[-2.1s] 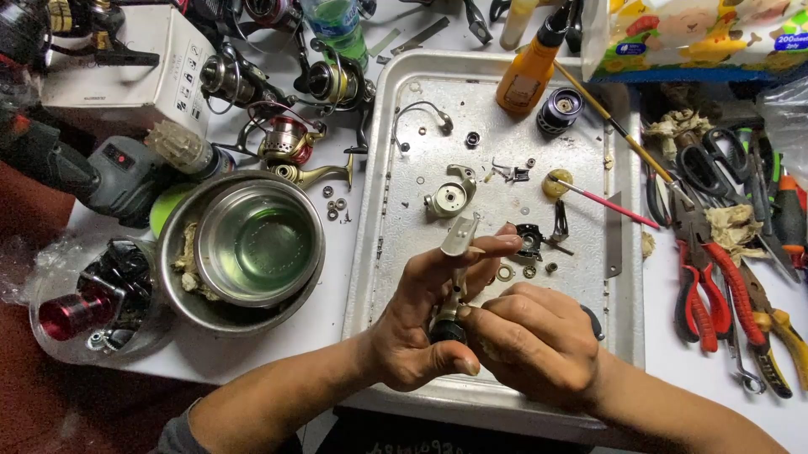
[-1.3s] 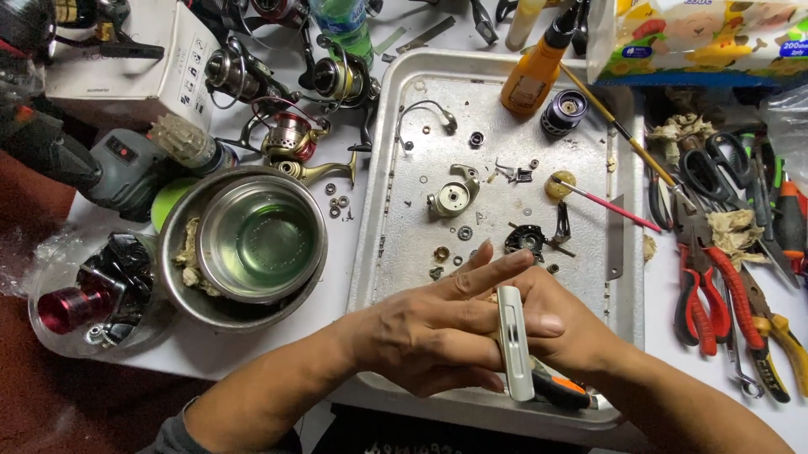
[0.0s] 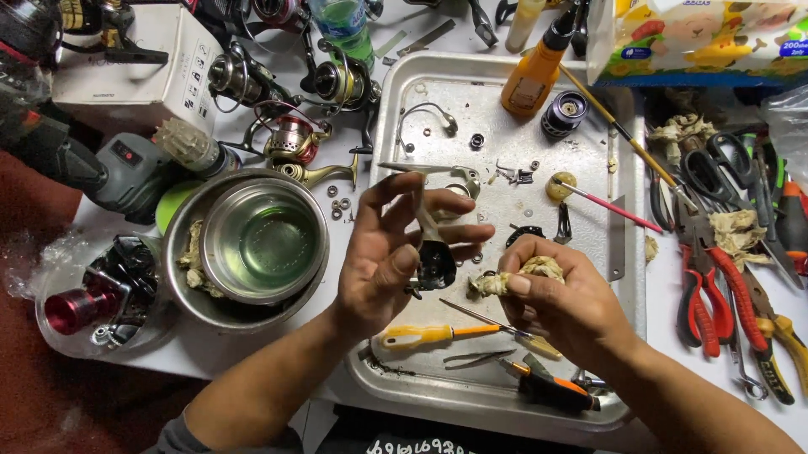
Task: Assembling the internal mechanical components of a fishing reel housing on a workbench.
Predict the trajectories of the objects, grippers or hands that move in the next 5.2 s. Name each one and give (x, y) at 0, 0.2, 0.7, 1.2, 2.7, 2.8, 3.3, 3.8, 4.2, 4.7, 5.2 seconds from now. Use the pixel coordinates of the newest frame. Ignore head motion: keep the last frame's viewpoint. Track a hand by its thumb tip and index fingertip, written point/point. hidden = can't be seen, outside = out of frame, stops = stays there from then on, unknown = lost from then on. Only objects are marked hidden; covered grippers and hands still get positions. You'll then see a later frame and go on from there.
silver and black reel housing: (433, 252) (440, 261) (443, 280) (448, 298) (462, 293) (465, 290) (475, 285) (467, 293) (468, 295) (470, 297) (461, 284)
crumpled stained tissue: (520, 276) (549, 279) (575, 279) (594, 295) (477, 306) (461, 311) hidden hidden hidden hidden hidden
left hand: (412, 251)/(418, 183) (407, 247)/(447, 188) (416, 243)/(462, 216) (424, 269)/(476, 236) (445, 268)/(487, 224) (448, 270)/(492, 226) (467, 277)/(493, 229) (469, 266)/(494, 228) (472, 267)/(496, 228) (483, 266)/(507, 244) (461, 261)/(480, 221)
right hand: (512, 281)/(511, 283) (537, 290)/(536, 283) (561, 285)/(562, 284) (571, 301)/(578, 293) (499, 318)/(486, 302) (484, 324)/(471, 309) (486, 321)/(468, 308) (483, 314)/(469, 306) (481, 317)/(467, 308) (485, 331)/(465, 319) (465, 317)/(453, 303)

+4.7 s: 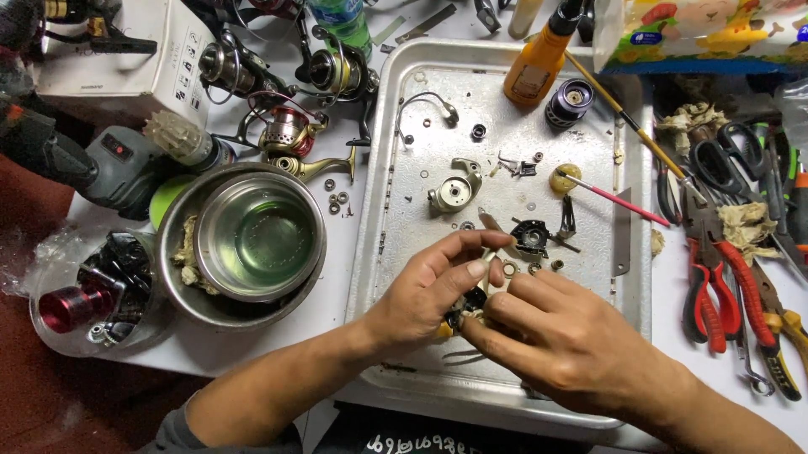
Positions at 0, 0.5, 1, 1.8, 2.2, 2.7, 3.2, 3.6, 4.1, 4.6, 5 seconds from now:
silver and black reel housing: (472, 298) (462, 286) (462, 283) (432, 265) (431, 281) (442, 312) (460, 319) (464, 322) (473, 305) (490, 271) (428, 189)
crumpled stained tissue: hidden hidden hidden (533, 254) (530, 257) (541, 246) (540, 297) (547, 299) (574, 270) (602, 240) (610, 230)
left hand: (485, 265)/(510, 242) (462, 261)/(482, 219) (463, 255)/(482, 217) (410, 228)/(446, 186) (402, 218)/(465, 204) (414, 212)/(503, 274) (436, 223)/(490, 274) (441, 227)/(497, 273) (460, 247)/(496, 275) (501, 313)/(513, 274) (437, 229)/(440, 196)
right hand: (488, 334)/(466, 321) (466, 320)/(455, 305) (468, 316)/(458, 299) (527, 253)/(524, 249) (535, 262)/(533, 242) (543, 247)/(535, 227) (523, 257)/(549, 308) (527, 254)/(550, 307) (537, 255)/(563, 279) (560, 244)/(541, 203) (607, 229)/(611, 216)

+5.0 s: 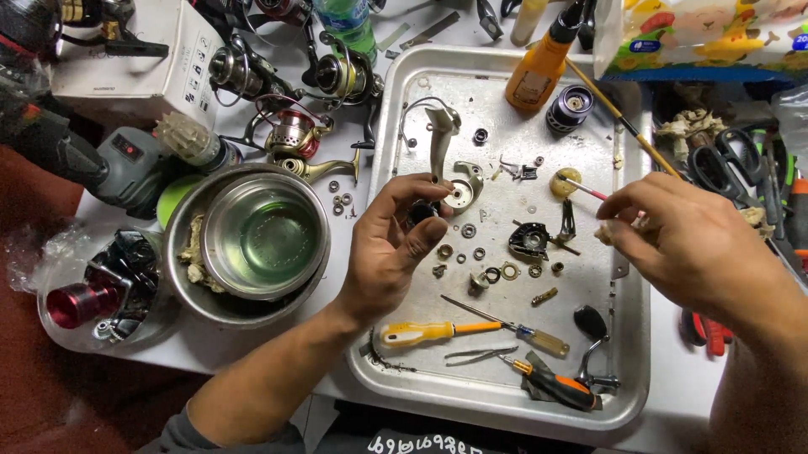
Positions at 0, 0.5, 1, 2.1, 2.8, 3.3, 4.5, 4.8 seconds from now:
silver and black reel housing: (431, 189) (358, 175) (331, 176) (397, 195) (484, 289) (480, 275) (486, 256) (498, 313)
crumpled stained tissue: (609, 232) (559, 243) (376, 276) (381, 293) stops
left hand: (439, 227)/(442, 196) (371, 205)/(365, 168) (351, 214)/(346, 172) (384, 236)/(375, 180) (468, 261)/(485, 268) (458, 224)/(472, 258) (477, 290)/(485, 277) (503, 343)/(515, 326)
right hand: (605, 231)/(609, 218) (546, 257)/(538, 239) (391, 293)/(390, 249) (410, 316)/(409, 291) (565, 279)/(544, 261) (583, 249)/(555, 246) (575, 262)/(577, 219) (553, 277)/(537, 278)

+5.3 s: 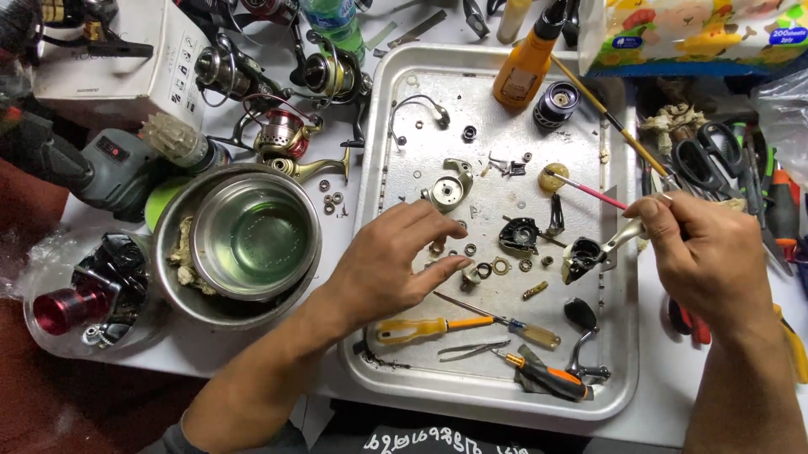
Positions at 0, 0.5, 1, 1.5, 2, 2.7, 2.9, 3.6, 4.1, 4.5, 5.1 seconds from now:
silver and black reel housing: (593, 255) (589, 258) (600, 260) (608, 278) (608, 223) (566, 212) (529, 264) (481, 246) (446, 205) (503, 310) (615, 219)
crumpled stained tissue: (373, 287) (373, 287) (373, 287) (397, 276) (398, 257) (398, 227) (395, 219) stops
left hand: (468, 262)/(463, 237) (415, 281)/(405, 255) (383, 217)/(377, 199) (402, 303)/(395, 273) (403, 251)/(399, 255) (427, 226)/(415, 197) (468, 286)/(468, 222) (465, 278)/(463, 236) (440, 235)/(432, 201) (464, 311)/(500, 293) (465, 363)/(475, 323)
right hand: (647, 204)/(633, 214) (641, 206)/(653, 238) (647, 211)/(660, 241) (649, 218)/(666, 244) (687, 182)/(679, 218) (640, 192)/(626, 225) (591, 224)/(581, 256) (562, 244)/(545, 238) (553, 244)/(554, 228) (549, 264)/(553, 274) (705, 191)/(696, 228)

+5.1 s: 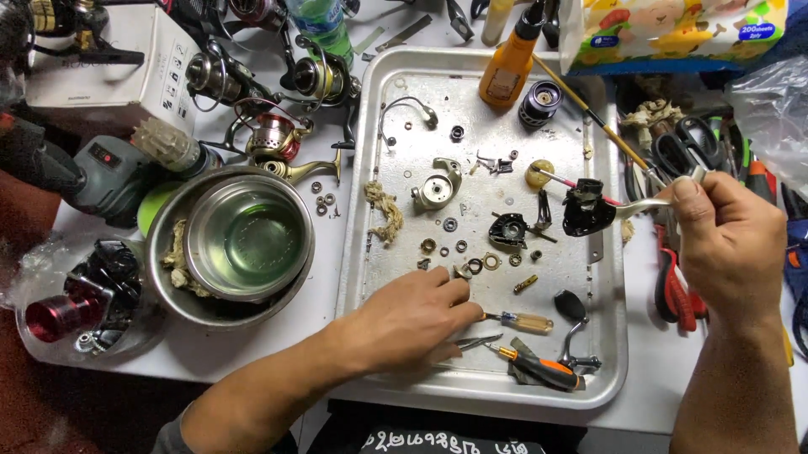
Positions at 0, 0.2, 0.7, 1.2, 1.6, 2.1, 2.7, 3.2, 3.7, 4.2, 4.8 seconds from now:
silver and black reel housing: (598, 209) (616, 205) (628, 181) (576, 147) stops
yellow screwdriver with orange shaft: hidden hidden hidden (453, 342) (458, 344) (448, 320) (444, 303) (449, 301) (488, 341) (508, 346) (558, 360)
screwdriver with clear amber handle: (518, 320) (521, 331) (527, 336) (525, 336) (525, 336) (525, 336) (521, 333) (518, 331) (576, 327) (651, 327) (614, 316)
black and orange screwdriver: (544, 368) (544, 368) (544, 368) (544, 368) (544, 368) (544, 368) (537, 355) (531, 344) (559, 351) (614, 330) (602, 334)
metal tweezers: (477, 342) (477, 342) (477, 342) (477, 342) (477, 342) (477, 342) (477, 342) (477, 342) (477, 342) (477, 342) (514, 330)
left hand: (459, 356)/(469, 317) (469, 332)/(483, 329) (466, 360)/(492, 335) (439, 342)/(445, 335) (441, 346)/(447, 341) (441, 336)/(438, 327) (453, 315)/(457, 299) (465, 301)/(464, 280) (503, 336)/(503, 321) (527, 342)/(529, 320) (574, 352)/(562, 334)
right hand: (682, 181)/(677, 217) (706, 178)/(687, 209) (704, 170)/(683, 198) (641, 137)/(634, 182) (635, 130)/(630, 172) (625, 164)/(646, 185) (502, 357)/(512, 349) (521, 349)/(528, 338) (569, 330)/(575, 324) (641, 305)/(645, 306) (602, 302)/(615, 282)

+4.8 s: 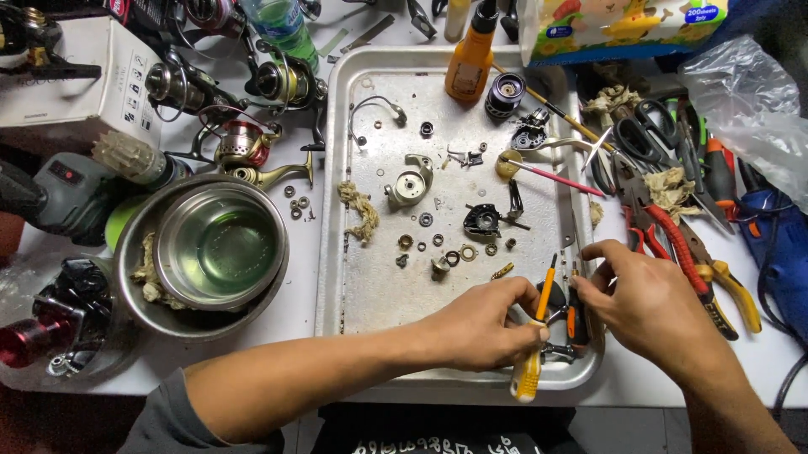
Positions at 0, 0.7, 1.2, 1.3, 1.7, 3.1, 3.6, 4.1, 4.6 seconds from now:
yellow screwdriver with orange shaft: (534, 343) (542, 317) (533, 312) (559, 308) (582, 275) (568, 252) (585, 285) stops
screwdriver with clear amber handle: (583, 296) (566, 266) stops
metal tweezers: (475, 318) (518, 296) (502, 310) (506, 314) (523, 318) (554, 246) (622, 239) (620, 237) (613, 238)
small steel bowl of green liquid: (220, 245) (220, 245) (220, 245) (220, 245) (220, 245) (218, 251) (219, 249) (203, 249) (318, 307)
left hand: (547, 334)/(536, 317) (512, 293)/(518, 278) (489, 317)/(485, 305) (490, 323)/(483, 303) (505, 319)/(500, 301) (222, 204)/(216, 174) (193, 214)/(185, 194) (166, 208)/(168, 187) (282, 261)/(302, 229)
right hand: (573, 284)/(586, 264) (540, 316)/(553, 288) (515, 332)/(526, 319) (540, 323)/(544, 303) (568, 296)/(566, 272) (566, 264)/(595, 276) (630, 258)/(653, 270) (628, 257)/(647, 269) (621, 258)/(640, 270)

